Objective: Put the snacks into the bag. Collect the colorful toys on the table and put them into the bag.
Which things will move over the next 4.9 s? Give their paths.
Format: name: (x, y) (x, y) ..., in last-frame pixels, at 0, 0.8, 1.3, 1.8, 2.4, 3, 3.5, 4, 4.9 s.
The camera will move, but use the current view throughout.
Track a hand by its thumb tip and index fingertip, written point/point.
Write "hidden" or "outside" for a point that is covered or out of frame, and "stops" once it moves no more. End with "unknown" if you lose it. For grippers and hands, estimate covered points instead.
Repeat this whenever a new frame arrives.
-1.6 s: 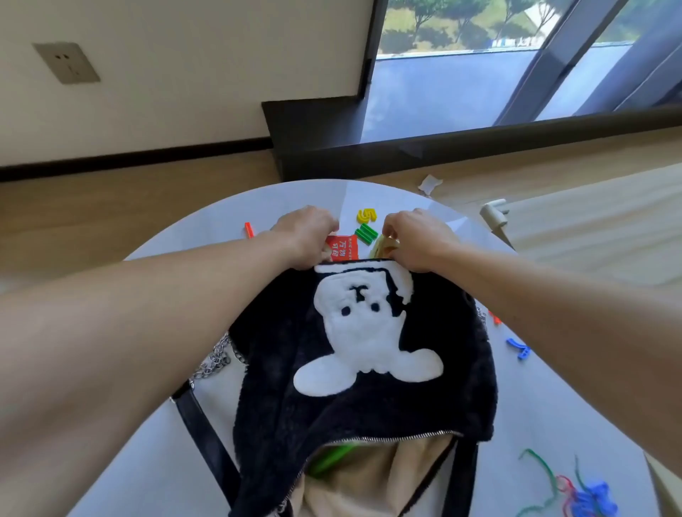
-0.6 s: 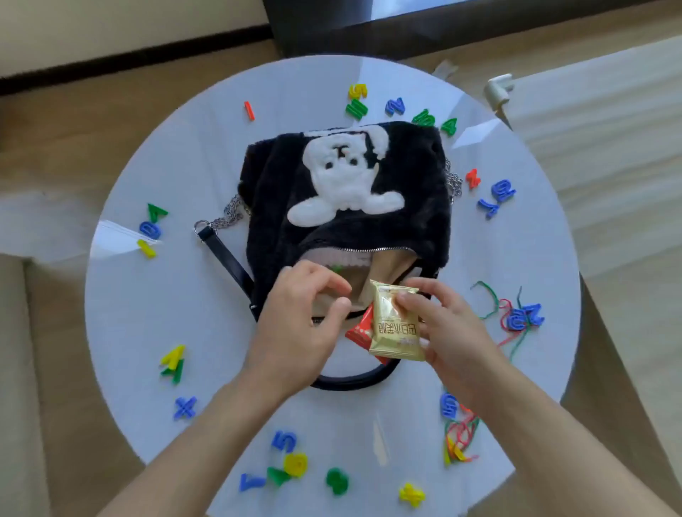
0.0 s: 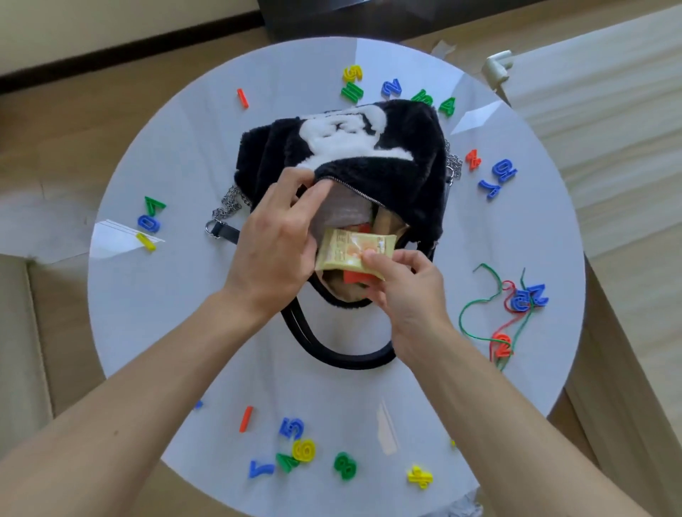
black plush bag with white dog: (346, 181) (350, 189) (351, 209) stops
yellow and green plastic numbers: (178, 354) (178, 354) (178, 354) (182, 362) (207, 381) (225, 470) hidden hidden hidden
orange plastic stick: (246, 418) (246, 418) (246, 418) (244, 421) (271, 389) hidden hidden hidden hidden
blue plastic 5: (291, 427) (291, 427) (291, 427) (291, 427) (291, 427) (291, 427) (291, 427) (277, 440) (248, 466)
green plastic 4: (287, 463) (287, 463) (287, 463) (287, 463) (287, 463) (287, 463) (287, 463) (288, 431) (254, 488)
left hand: (300, 231)/(323, 182) (292, 262)/(317, 222) (170, 405)/(161, 365) (184, 381)/(183, 373) (204, 383)/(210, 374) (205, 456)/(220, 498) (239, 472)/(235, 487) (258, 447)/(248, 449) (204, 442)/(252, 466)
right hand: (365, 254)/(384, 259) (340, 269)/(328, 259) (280, 456)/(285, 405) (250, 416)/(255, 415) (272, 394)/(276, 397) (226, 510)/(218, 512) (294, 508)/(278, 427) (287, 438)/(286, 427) (322, 513)/(305, 426)

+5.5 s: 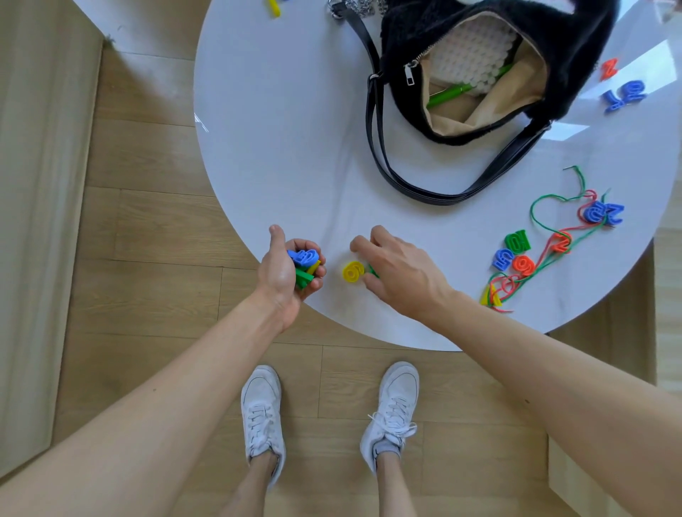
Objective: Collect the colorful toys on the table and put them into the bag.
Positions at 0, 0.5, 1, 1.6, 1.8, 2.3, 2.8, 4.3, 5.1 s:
blue plastic 5: (305, 258) (319, 260) hidden hidden hidden hidden hidden hidden hidden
yellow plastic 6: (354, 271) (359, 229) (345, 262) (378, 294) (412, 296) (427, 296) (442, 299) hidden hidden
green plastic 8: (371, 270) (377, 235) (367, 261) (400, 295) (443, 300) (452, 298) (466, 301) hidden hidden
yellow plastic division sign: hidden hidden (451, 319) (447, 287) (431, 284) (450, 284) (465, 288) hidden hidden
red and green laces: (554, 235) (554, 235) (554, 235) (554, 235) (554, 235) (550, 236) (567, 252) (553, 145) (634, 63)
left hand: (274, 224)/(316, 251) (297, 226)/(337, 254) (358, 227)/(383, 255) (393, 258)/(415, 286) (434, 258)/(460, 285) (459, 275)/(472, 287) (474, 277)/(493, 287) (642, 96)/(666, 128) outside
right hand: (371, 268)/(360, 248) (357, 239)/(357, 219) (435, 265)/(451, 233) (439, 294)/(452, 274) (429, 298)/(437, 287) (474, 297)/(499, 280) (522, 270)/(533, 269) outside/(661, 212) outside

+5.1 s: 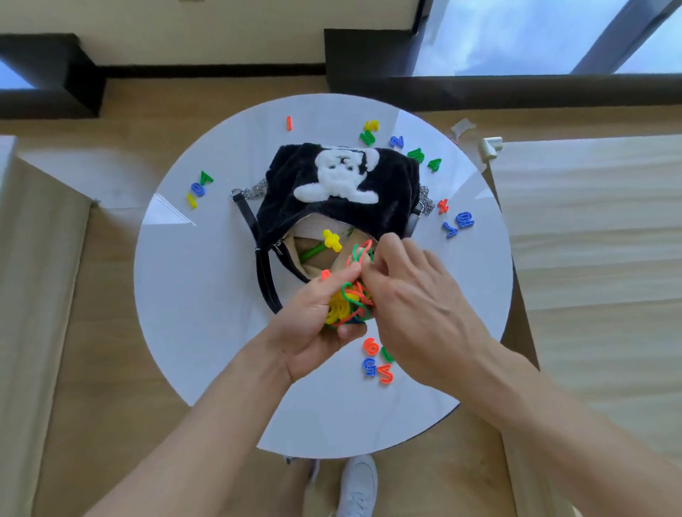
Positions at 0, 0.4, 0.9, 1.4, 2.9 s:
black plush bag with white dog: (339, 203) (339, 203) (333, 202) (319, 196) (335, 194)
red and green laces: (358, 279) (309, 254) (331, 242) hidden (312, 279)
pair of blue plastic numbers: (429, 327) (429, 327) (429, 327) (429, 327) (416, 320)
left hand: (368, 266)/(385, 271) (318, 251)/(326, 253) (327, 239)/(339, 237) (314, 194)/(331, 181) (365, 362)/(369, 354)
right hand: (400, 302)/(374, 291) (350, 222)/(333, 211) (353, 187)/(351, 181) (361, 160)/(357, 158) (420, 326)/(414, 315)

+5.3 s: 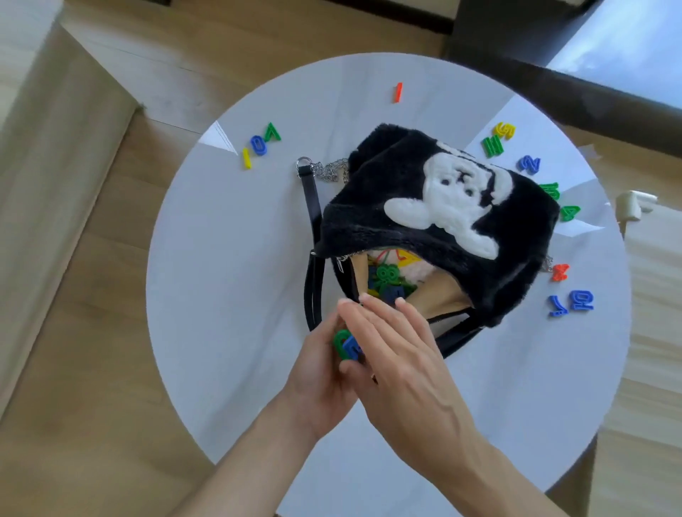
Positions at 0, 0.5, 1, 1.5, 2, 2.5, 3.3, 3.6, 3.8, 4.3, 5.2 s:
black plush bag with white dog: (437, 224) (437, 224) (437, 224) (437, 224) (437, 224) (413, 213) (421, 205) (422, 209) (420, 205) (426, 210) (455, 223)
red and green laces: (370, 319) (370, 319) (370, 319) (370, 319) hidden hidden hidden hidden hidden (382, 307) (388, 320)
green plastic 10: (342, 342) (258, 292) (188, 250) hidden hidden hidden hidden hidden hidden hidden hidden
pair of blue plastic numbers: (353, 348) (213, 264) (158, 235) hidden hidden hidden hidden hidden hidden hidden hidden
green, blue and yellow plastic numbers: (258, 145) (258, 145) (251, 161) (198, 212) (312, 314) (413, 294) hidden hidden hidden hidden hidden
left hand: (357, 309)/(391, 322) (240, 246)/(248, 253) (194, 218)/(206, 223) (220, 213)/(236, 207) (319, 269)/(334, 277) (407, 257)/(428, 256) (436, 311)/(436, 299) (432, 293)/(429, 285) (427, 264)/(420, 251) (393, 316)/(380, 321) (504, 391)/(507, 402)
right hand: (353, 362)/(347, 316) (242, 164)/(272, 111) (248, 166)/(251, 154) (199, 227)/(187, 210) (338, 271)/(335, 246) (463, 226)/(458, 214) (488, 225)/(479, 212) (492, 223)/(483, 209) (490, 227)/(482, 213) (484, 242)/(474, 227) (565, 287)/(597, 268)

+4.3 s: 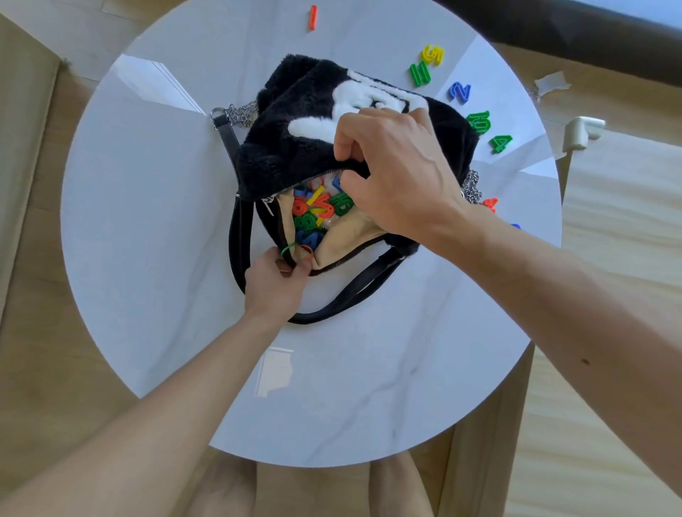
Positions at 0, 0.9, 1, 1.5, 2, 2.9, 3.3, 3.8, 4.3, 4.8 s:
black plush bag with white dog: (325, 144) (358, 157) stops
red and green laces: (296, 252) (303, 264) stops
orange plastic X: (489, 204) (489, 204) (489, 204) hidden hidden (316, 43) (265, 42) hidden hidden hidden
blue plastic 10 and 7: (497, 234) (497, 234) (497, 234) (501, 237) (570, 182) (306, 33) (252, 38) outside (380, 42) hidden
yellow 5 and green 11 plastic numbers: (426, 64) (426, 64) (426, 64) (426, 64) (426, 64) (426, 64) (426, 64) (426, 64) (417, 76) (424, 49)
left hand: (307, 259)/(297, 265) (398, 319)/(400, 328) (432, 308)/(435, 317) (494, 193)/(503, 198) (545, 176)/(562, 180) (300, 3)/(321, 9) (241, 10)/(264, 15) outside (381, 14)/(396, 25) (445, 15)/(460, 23)
right hand: (360, 169)/(349, 153) (474, 214)/(507, 191) (482, 234)/(532, 211) (496, 244)/(502, 226) (550, 196)/(562, 169) (352, 22)/outside (323, 13)/(312, 18) outside (415, 86)/(411, 62) (434, 47)/(443, 2)

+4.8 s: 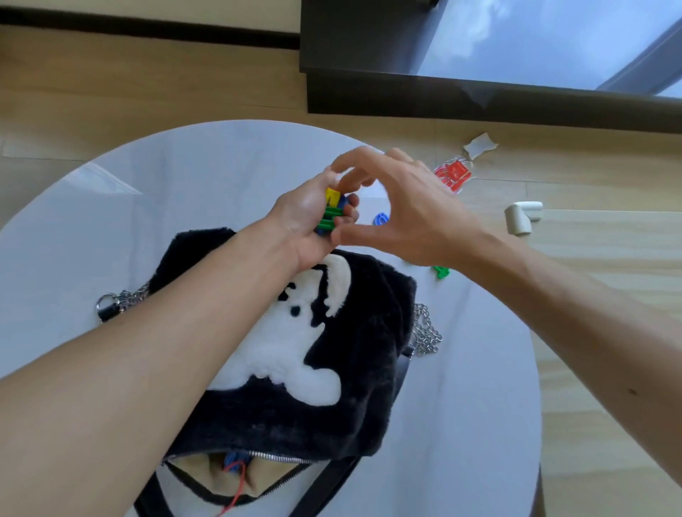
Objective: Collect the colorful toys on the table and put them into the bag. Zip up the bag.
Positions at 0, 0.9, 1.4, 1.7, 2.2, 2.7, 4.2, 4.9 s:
black plush bag with white dog: (293, 357) (293, 357) (293, 357) (293, 357) (293, 357) (211, 373) (266, 362) (250, 362)
red and green laces: (237, 485) (237, 485) (237, 485) hidden hidden hidden (236, 494) (195, 466)
yellow 5 and green 11 plastic numbers: (330, 209) (376, 253) (411, 287) hidden hidden hidden hidden hidden
blue plastic 2: (380, 220) (411, 256) (443, 294) (411, 365) outside hidden hidden hidden
green plastic 10 and 4: (440, 272) (413, 253) (457, 252) (410, 435) outside (258, 421) hidden hidden
left hand: (345, 174)/(361, 186) (386, 216)/(385, 209) (442, 241)/(480, 270) (391, 332)/(470, 405) (216, 499)/outside (238, 413)/(261, 379) (163, 460)/(116, 407) (128, 468)/(104, 430)
right hand: (335, 227)/(335, 175) (415, 262)/(411, 239) (455, 264)/(444, 222) (423, 434)/(381, 403) (282, 496)/(280, 439) (308, 428)/(287, 406) outside (189, 487)/(168, 502)

